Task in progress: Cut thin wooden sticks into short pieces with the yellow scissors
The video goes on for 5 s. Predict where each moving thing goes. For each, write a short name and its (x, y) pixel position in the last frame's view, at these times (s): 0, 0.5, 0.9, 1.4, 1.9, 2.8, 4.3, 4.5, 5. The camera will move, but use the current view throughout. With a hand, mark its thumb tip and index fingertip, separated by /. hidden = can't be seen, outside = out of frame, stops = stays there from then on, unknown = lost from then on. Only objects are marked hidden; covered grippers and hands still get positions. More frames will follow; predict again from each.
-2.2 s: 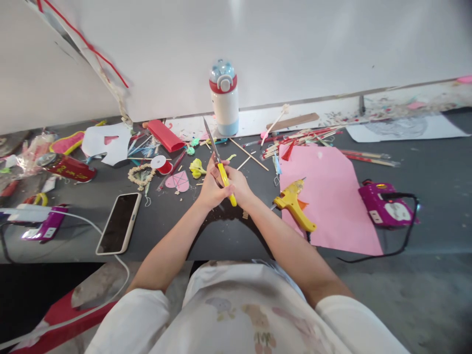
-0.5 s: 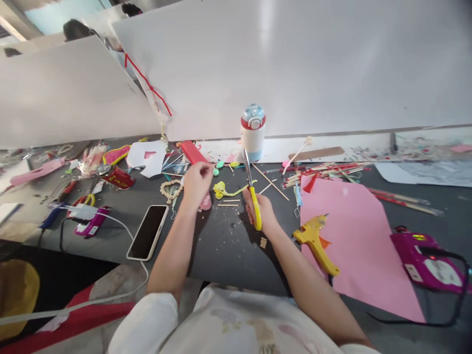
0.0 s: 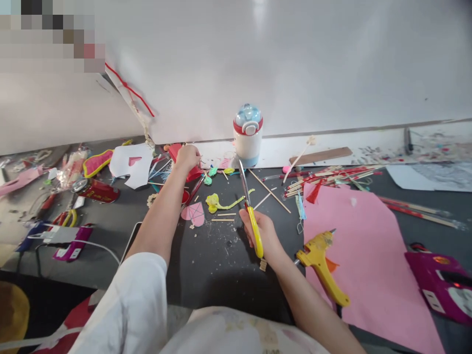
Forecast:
yellow-handled scissors: (250, 209) (250, 209) (249, 209) (250, 208) (256, 204) (286, 197) (279, 197) stops
short wooden stick piece: hidden hidden hidden hidden hidden (249, 233) (266, 248) stops
left hand: (198, 158)/(200, 158) (202, 163)/(202, 162) (200, 162)/(199, 157) (202, 163)/(198, 159) (201, 155)/(197, 158) (245, 234)/(246, 232) (270, 262)/(266, 258) (269, 262)/(267, 258) (259, 261)/(268, 257)
right hand: (240, 215)/(247, 228) (240, 215)/(248, 228) (241, 215)/(248, 229) (241, 214)/(249, 227) (244, 207)/(252, 221) (277, 197)/(274, 215) (271, 201)/(267, 215) (271, 202)/(269, 216) (267, 200)/(268, 215)

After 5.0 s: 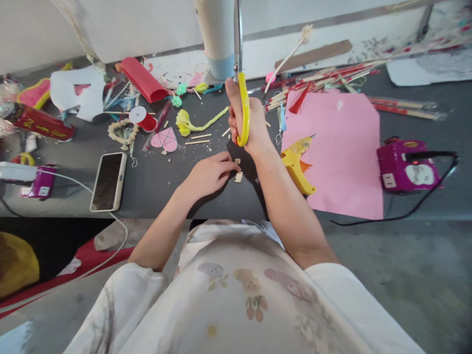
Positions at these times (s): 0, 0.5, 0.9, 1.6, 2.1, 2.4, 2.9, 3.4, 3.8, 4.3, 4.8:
yellow-handled scissors: (240, 75) (237, 80) (225, 94) (223, 103) (222, 104) (220, 104) (215, 103) (207, 108) (201, 114) (196, 121) (197, 123)
thin wooden stick: hidden hidden hidden hidden hidden (130, 41) (146, 57) (155, 56) (149, 64) (152, 73) (150, 71)
left hand: (229, 171)/(240, 170) (199, 132)/(214, 130) (166, 86)/(171, 88) (141, 43)/(134, 50) (139, 59)/(127, 52) (133, 46)/(133, 50) (155, 55)/(160, 67) (153, 57)/(159, 71) (147, 59)/(157, 77) (153, 72)/(161, 91) (153, 72)/(158, 92)
right hand: (227, 77)/(234, 113) (220, 82)/(229, 113) (208, 94)/(221, 122) (210, 100)/(220, 129) (207, 103)/(219, 129) (206, 102)/(219, 128) (202, 103)/(216, 130) unknown

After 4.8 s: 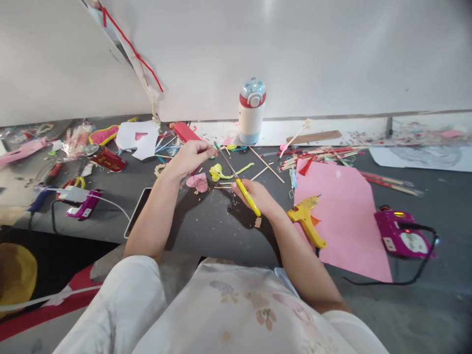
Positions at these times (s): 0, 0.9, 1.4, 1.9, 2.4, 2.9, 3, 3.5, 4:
yellow-handled scissors: (237, 180) (248, 171) (262, 161) stops
thin wooden stick: (215, 148) (220, 163) (257, 216) (256, 213) (255, 223) (255, 221) (255, 221) (255, 218) (255, 217)
left hand: (218, 150)/(214, 158) (221, 166)/(218, 168) (257, 217)/(253, 217) (254, 216)/(251, 213) (253, 224)/(251, 223) (253, 221)/(250, 220) (253, 221)/(251, 220) (253, 219)/(249, 218) (252, 217)/(249, 216)
right hand: (232, 186)/(243, 195) (242, 176)/(251, 188) (256, 163)/(256, 179) stops

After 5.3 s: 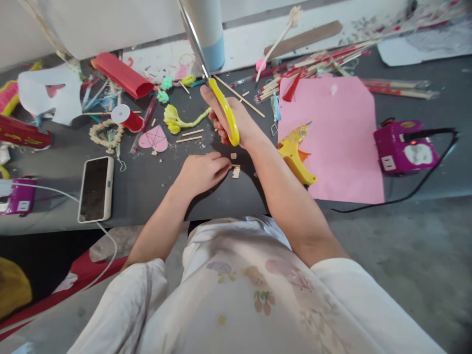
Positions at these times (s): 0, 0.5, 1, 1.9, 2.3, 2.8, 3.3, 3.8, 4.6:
yellow-handled scissors: (210, 80) (211, 80) (210, 81) (208, 83) (209, 83) (209, 76) (187, 115) (183, 118) (180, 120)
thin wooden stick: (233, 165) (233, 165) (233, 165) (233, 166) (233, 166) (203, 139) (100, 61) (115, 55) (114, 53)
left hand: (228, 167)/(226, 165) (228, 168)/(225, 165) (229, 168)/(229, 162) (231, 169)/(229, 166) (231, 169)/(229, 167) (201, 143)/(201, 142) (95, 65)/(97, 66) (115, 62)/(120, 65) (109, 61)/(112, 60)
right hand: (195, 78)/(215, 118) (195, 78)/(215, 119) (198, 81)/(214, 120) (198, 83)/(213, 120) (200, 84)/(214, 119) (199, 81)/(211, 118) (177, 121)/(199, 144) (171, 125)/(196, 148) (170, 129)/(200, 147)

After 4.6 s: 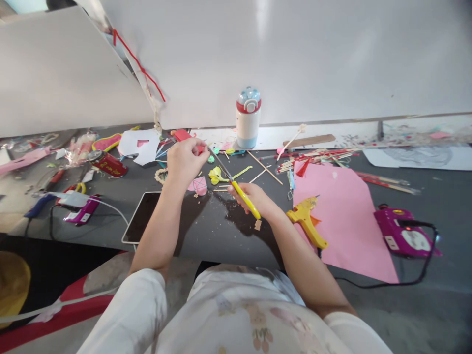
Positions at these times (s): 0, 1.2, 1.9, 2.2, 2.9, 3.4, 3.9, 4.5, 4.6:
yellow-handled scissors: (233, 182) (235, 181) (235, 182) (236, 182) (252, 168) (250, 168) (250, 168) (234, 182) (234, 182)
thin wooden stick: (209, 147) (210, 142) (220, 153) (219, 154) (250, 158) (248, 158) (249, 158) (216, 154) (216, 155)
left hand: (205, 150)/(206, 149) (209, 147)/(207, 143) (214, 156)/(217, 155) (215, 157)/(218, 156) (269, 207)/(259, 169) (264, 198)/(252, 172) (262, 199)/(256, 174) (213, 159)/(213, 158) (213, 159)/(213, 159)
right hand: (227, 188)/(240, 200) (227, 187)/(238, 198) (228, 188)/(239, 197) (229, 187)/(239, 197) (243, 172)/(243, 179) (241, 175)/(242, 182) (242, 174)/(243, 182) (228, 188)/(238, 194) (228, 189)/(238, 194)

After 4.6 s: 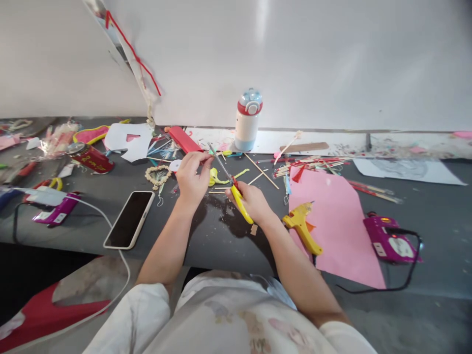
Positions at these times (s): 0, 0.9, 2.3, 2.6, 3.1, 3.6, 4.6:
yellow-handled scissors: (232, 185) (241, 179) (245, 175) (234, 181) (232, 184) (231, 184) (248, 174)
thin wooden stick: (215, 155) (233, 166) (239, 168) (219, 156) (218, 158) (218, 160) (245, 165)
left hand: (213, 160)/(212, 159) (235, 172)/(229, 154) (242, 183)/(238, 161) (220, 161)/(216, 152) (216, 161)/(216, 159) (216, 163)/(218, 162) (252, 200)/(250, 168)
right hand: (226, 192)/(235, 197) (232, 184)/(237, 192) (237, 179)/(240, 190) (228, 185)/(235, 195) (225, 188)/(235, 197) (224, 191)/(233, 194) (238, 179)/(240, 188)

